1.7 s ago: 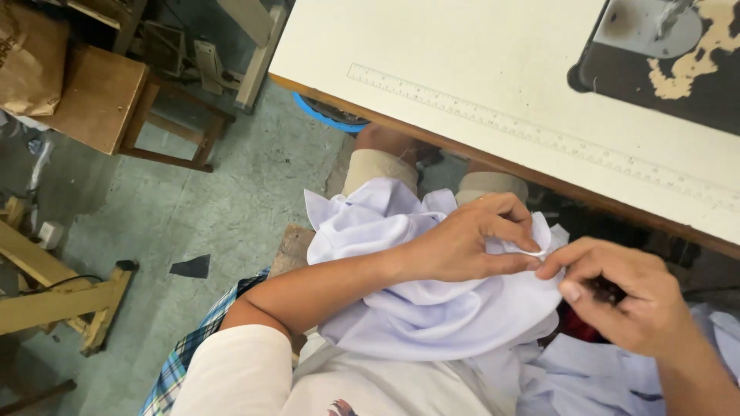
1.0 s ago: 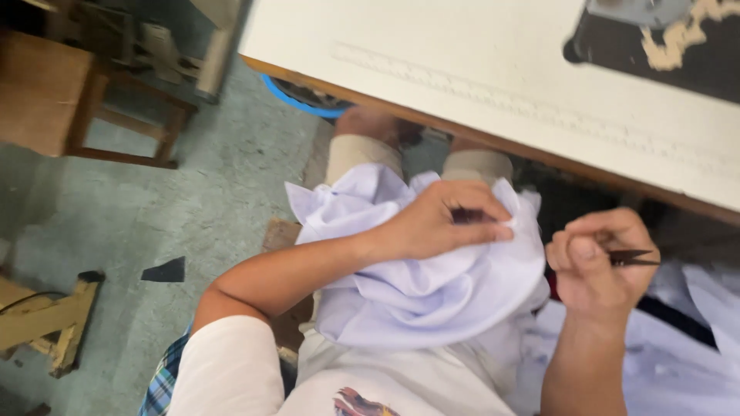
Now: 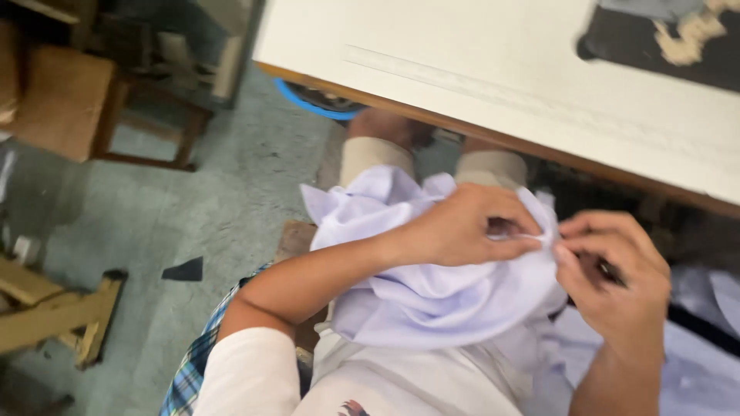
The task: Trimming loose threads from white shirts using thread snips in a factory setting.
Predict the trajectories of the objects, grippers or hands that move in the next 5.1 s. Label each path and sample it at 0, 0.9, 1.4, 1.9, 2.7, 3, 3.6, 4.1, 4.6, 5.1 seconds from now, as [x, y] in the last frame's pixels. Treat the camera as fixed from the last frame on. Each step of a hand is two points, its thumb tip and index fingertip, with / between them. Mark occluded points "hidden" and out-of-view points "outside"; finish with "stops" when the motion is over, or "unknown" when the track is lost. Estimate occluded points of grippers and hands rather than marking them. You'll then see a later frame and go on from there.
white shirt: [434, 277] [454, 274] [571, 312] outside [456, 257] [453, 261] [447, 254] [476, 261] [474, 257] [469, 258]
black thread snips: [609, 273] [651, 254] hidden hidden [581, 202] [478, 203] [543, 224] [596, 246] [531, 260] [512, 265]
left hand: [535, 245]/[539, 239] [514, 246]/[526, 237] [612, 285]/[620, 276] unknown
right hand: [557, 245]/[560, 247] [579, 239]/[585, 233] outside outside [546, 208]/[537, 191] [459, 209]/[445, 179] [499, 233]/[498, 223] [576, 235]/[558, 237] [514, 246]/[503, 243] [502, 258]/[496, 259]

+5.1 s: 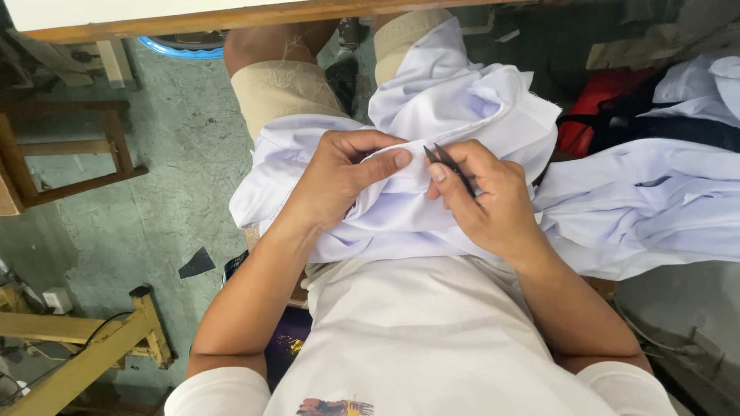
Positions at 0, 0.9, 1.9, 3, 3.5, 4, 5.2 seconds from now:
white shirt: [402, 179] [403, 182] [400, 176] [391, 176] [390, 180] [390, 182] [424, 174]
black thread snips: [451, 169] [447, 178] [463, 176] [442, 184] [439, 186] [439, 187] [500, 104]
left hand: [410, 162]/[413, 148] [412, 167]/[415, 152] [393, 180]/[392, 158] [395, 177]/[393, 171] [396, 176]/[394, 169] [396, 178]/[395, 170] [403, 147]/[404, 97]
right hand: [436, 166]/[432, 168] [432, 171]/[428, 176] [434, 170]/[437, 155] [421, 179]/[422, 176] [419, 179]/[422, 180] [419, 180]/[423, 182] [473, 106]/[472, 94]

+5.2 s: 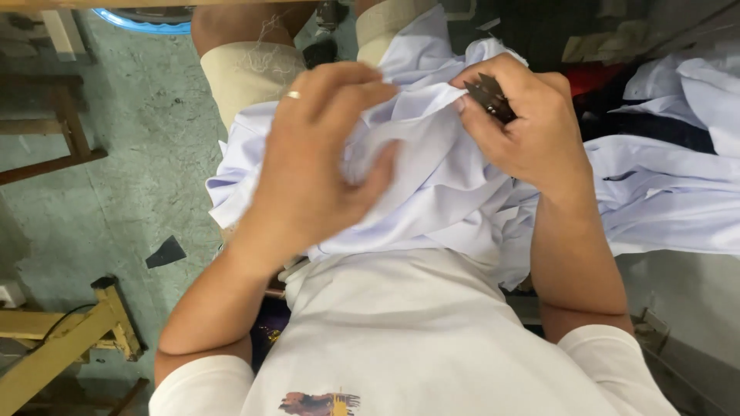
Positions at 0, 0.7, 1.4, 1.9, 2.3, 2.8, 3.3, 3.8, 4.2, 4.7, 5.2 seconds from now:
white shirt: [410, 168] [412, 170] [401, 183] [402, 190] [407, 188] [398, 189] [390, 185] [409, 181] [408, 187] [396, 183] [373, 184]
black thread snips: [489, 98] [524, 114] [495, 145] [497, 155] [530, 131] [548, 128] [503, 130] [523, 170] [542, 186] [590, 118] [481, 100]
left hand: [394, 142]/[396, 90] [433, 130]/[432, 109] [417, 147]/[415, 137] [433, 159]/[435, 142] [429, 142]/[421, 137] [427, 151]/[427, 134] [426, 137]/[429, 123] [394, 149]/[383, 183] [394, 137]/[397, 160] [404, 165]/[403, 145] [350, 192]/[344, 194]
right hand: [462, 99]/[461, 87] [470, 97]/[474, 88] [439, 131]/[446, 125] [445, 139]/[460, 145] [489, 112]/[506, 115] [483, 113]/[487, 102] [465, 115]/[462, 107] [469, 150]/[464, 140] [487, 178]/[491, 186] [534, 89]/[534, 94] [422, 104]/[436, 106]

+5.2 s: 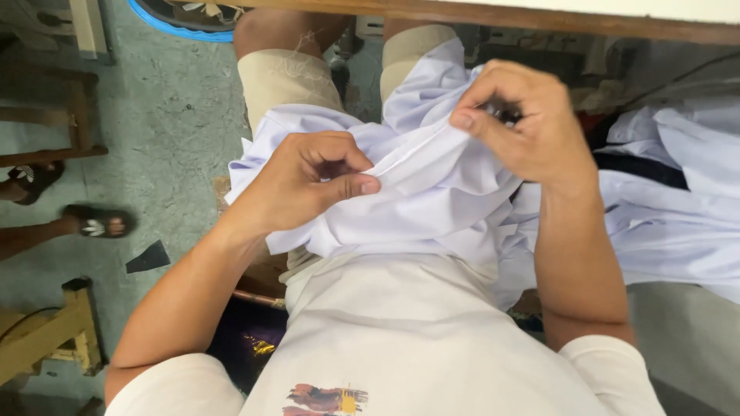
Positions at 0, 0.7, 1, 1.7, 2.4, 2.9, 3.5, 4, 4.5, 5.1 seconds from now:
white shirt: [399, 179] [401, 176] [399, 176] [394, 182] [398, 185] [388, 183] [393, 186] [396, 186] [397, 187] [388, 190]
black thread snips: [502, 112] [476, 157] [457, 161] [450, 161] [467, 142] [486, 122] [484, 143] [482, 145] [459, 157] [508, 129]
left hand: [379, 184]/[372, 186] [410, 140]/[417, 138] [403, 136]/[414, 136] [404, 142]/[414, 142] [413, 144]/[416, 149] [409, 164]/[403, 158] [417, 157]/[417, 150] [415, 151]/[411, 145] [414, 151]/[410, 145] [419, 166]/[407, 150]
right hand: [450, 112]/[462, 115] [446, 150]/[440, 137] [439, 155]/[434, 156] [432, 155]/[429, 158] [424, 152]/[440, 144] [458, 107]/[475, 110] [429, 157]/[442, 137] [431, 147]/[444, 146] [422, 151]/[439, 152] [459, 108]/[470, 109]

